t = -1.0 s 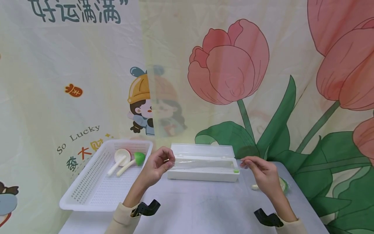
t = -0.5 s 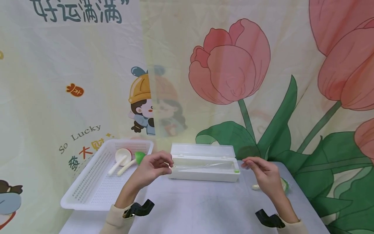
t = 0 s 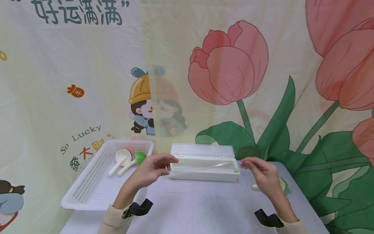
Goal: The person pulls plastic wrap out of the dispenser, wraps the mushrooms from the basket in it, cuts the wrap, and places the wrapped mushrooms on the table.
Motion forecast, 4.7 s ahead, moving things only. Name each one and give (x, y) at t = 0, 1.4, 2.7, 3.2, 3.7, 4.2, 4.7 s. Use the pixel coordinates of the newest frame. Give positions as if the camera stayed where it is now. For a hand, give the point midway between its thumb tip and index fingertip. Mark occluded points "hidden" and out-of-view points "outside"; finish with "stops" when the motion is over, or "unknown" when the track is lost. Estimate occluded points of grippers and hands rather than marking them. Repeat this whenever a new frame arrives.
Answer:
sheet of clear plastic wrap: (206, 165) (205, 178) (202, 204) (202, 206) stops
left hand: (172, 168) (166, 187) outside (184, 206) (180, 211) (163, 174) (136, 146)
right hand: (243, 165) (248, 179) (235, 230) (226, 202) (225, 209) stops

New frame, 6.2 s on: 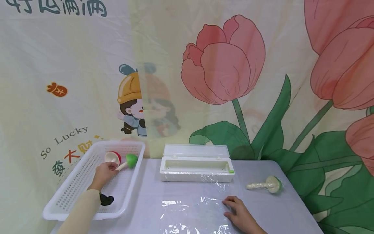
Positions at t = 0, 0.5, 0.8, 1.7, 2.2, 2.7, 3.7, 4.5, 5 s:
green-capped toy mushroom: (126, 164) (126, 165) (125, 161) (131, 149) (149, 158) (188, 194) (204, 217) stops
left hand: (115, 170) (116, 172) (115, 170) (122, 156) (142, 167) (177, 202) (193, 222) stops
right hand: (222, 209) (222, 209) (221, 210) (222, 210) (222, 210) (222, 210) (231, 213) outside outside

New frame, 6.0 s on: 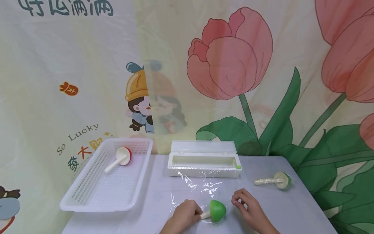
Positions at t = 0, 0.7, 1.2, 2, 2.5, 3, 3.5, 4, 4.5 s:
green-capped toy mushroom: (210, 213) (209, 211) (209, 210) (205, 210) (205, 210) (205, 210) (204, 210) (205, 207) (203, 205)
sheet of clear plastic wrap: (205, 201) (203, 199) (203, 200) (202, 200) (203, 200) (203, 199) (203, 197) (203, 194) (203, 193)
left hand: (201, 218) (201, 217) (201, 216) (190, 233) outside (181, 209) (191, 217) stops
right hand: (231, 204) (215, 195) (217, 196) (211, 201) (210, 201) (210, 203) (209, 201) (209, 195) (206, 194)

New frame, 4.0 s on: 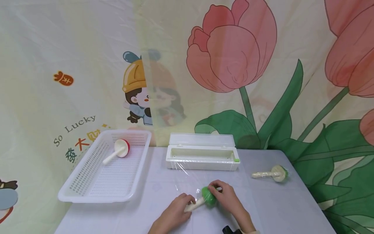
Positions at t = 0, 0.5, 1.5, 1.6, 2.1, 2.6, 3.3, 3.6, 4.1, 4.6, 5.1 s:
green-capped toy mushroom: (202, 200) (201, 198) (204, 191) (204, 190) (203, 183) (200, 180) (201, 179) (201, 179) (201, 178) (201, 178) (204, 178)
sheet of clear plastic wrap: (201, 187) (200, 185) (202, 183) (202, 183) (202, 177) (201, 175) (201, 175) (201, 175) (202, 177) (205, 178) (207, 175)
left hand: (191, 209) (190, 208) (186, 195) (186, 194) (185, 184) (180, 182) (182, 179) (182, 180) (183, 181) (184, 179) (193, 163)
right hand: (207, 188) (204, 187) (210, 179) (209, 179) (205, 181) (204, 172) (209, 171) (216, 177) (212, 175) (228, 167) (235, 161)

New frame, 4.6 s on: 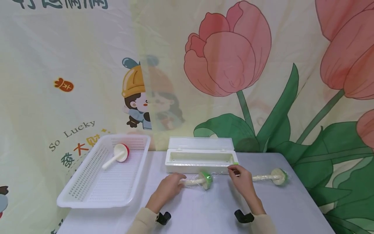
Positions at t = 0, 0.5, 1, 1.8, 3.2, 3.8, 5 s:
small green slide cutter: (236, 164) (236, 164) (236, 164) (236, 163) (225, 163) hidden hidden
left hand: (183, 183) (192, 167) (211, 161) (232, 164) (222, 163) (218, 164) (198, 164)
right hand: (227, 170) (234, 164) (230, 164) (232, 165) (232, 165) (227, 163) (225, 165)

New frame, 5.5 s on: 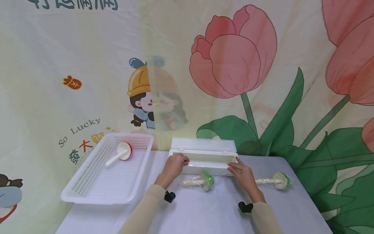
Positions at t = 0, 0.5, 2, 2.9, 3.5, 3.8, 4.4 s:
green-capped toy mushroom: (200, 183) (200, 183) (203, 186) (198, 208) (197, 207) (198, 205) (196, 199)
sheet of clear plastic wrap: (198, 181) (198, 181) (198, 186) (195, 202) (194, 203) (193, 203) (191, 197)
left hand: (187, 164) (173, 163) (187, 190) (181, 210) (180, 207) (179, 210) (179, 205)
right hand: (227, 167) (228, 167) (205, 185) (208, 202) (207, 207) (210, 202) (209, 200)

